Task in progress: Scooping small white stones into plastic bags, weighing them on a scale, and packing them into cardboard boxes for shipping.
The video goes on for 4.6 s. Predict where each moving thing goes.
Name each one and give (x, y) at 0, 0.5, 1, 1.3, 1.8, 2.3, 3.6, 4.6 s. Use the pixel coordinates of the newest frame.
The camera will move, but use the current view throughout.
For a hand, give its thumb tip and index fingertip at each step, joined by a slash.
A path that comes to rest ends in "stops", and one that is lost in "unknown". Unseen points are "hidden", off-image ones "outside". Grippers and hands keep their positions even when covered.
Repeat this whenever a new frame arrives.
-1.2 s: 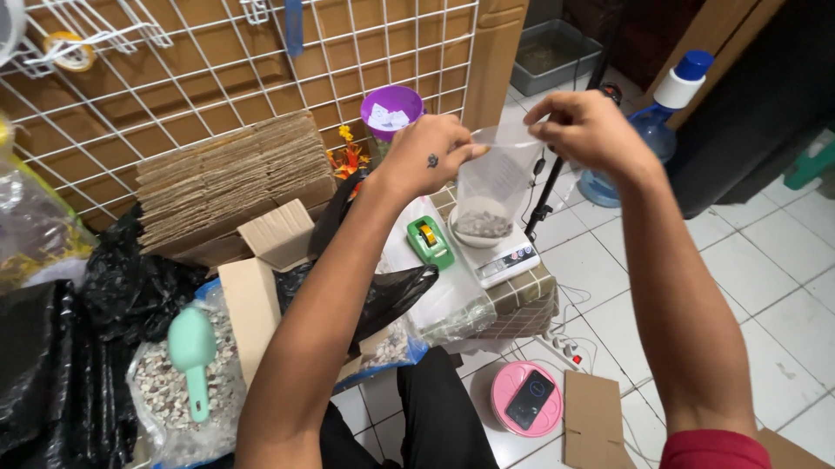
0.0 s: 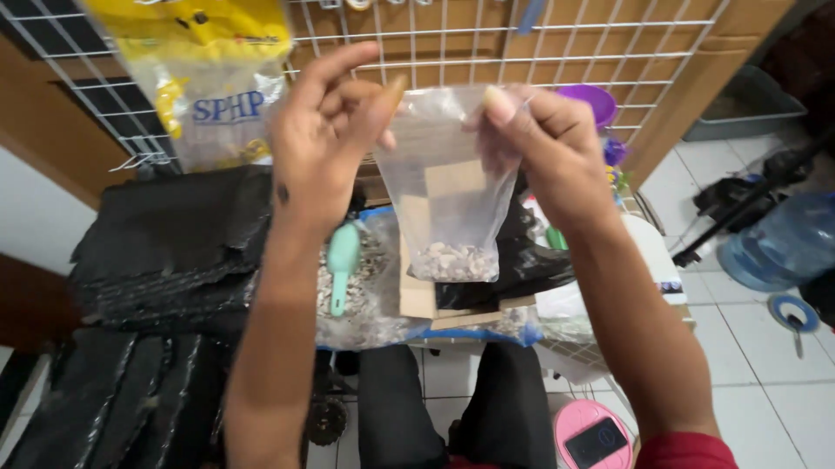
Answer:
clear plastic bag of small white stones: (450, 189) (412, 202) (437, 207) (438, 195) (432, 204) (440, 215) (446, 254) (446, 257)
left hand: (393, 114)/(367, 52) (414, 236)/(416, 239) (426, 235)/(433, 243) (415, 217)/(429, 228) (399, 224)/(409, 243) (412, 220)/(403, 244) (427, 250)/(415, 208) (424, 245)/(420, 228)
right hand: (502, 106)/(476, 125) (466, 109)/(432, 125) (499, 127)/(499, 95) (459, 222)/(455, 239) (475, 197)/(471, 225) (478, 209)/(501, 175) (466, 245)/(479, 210) (471, 237)/(480, 212)

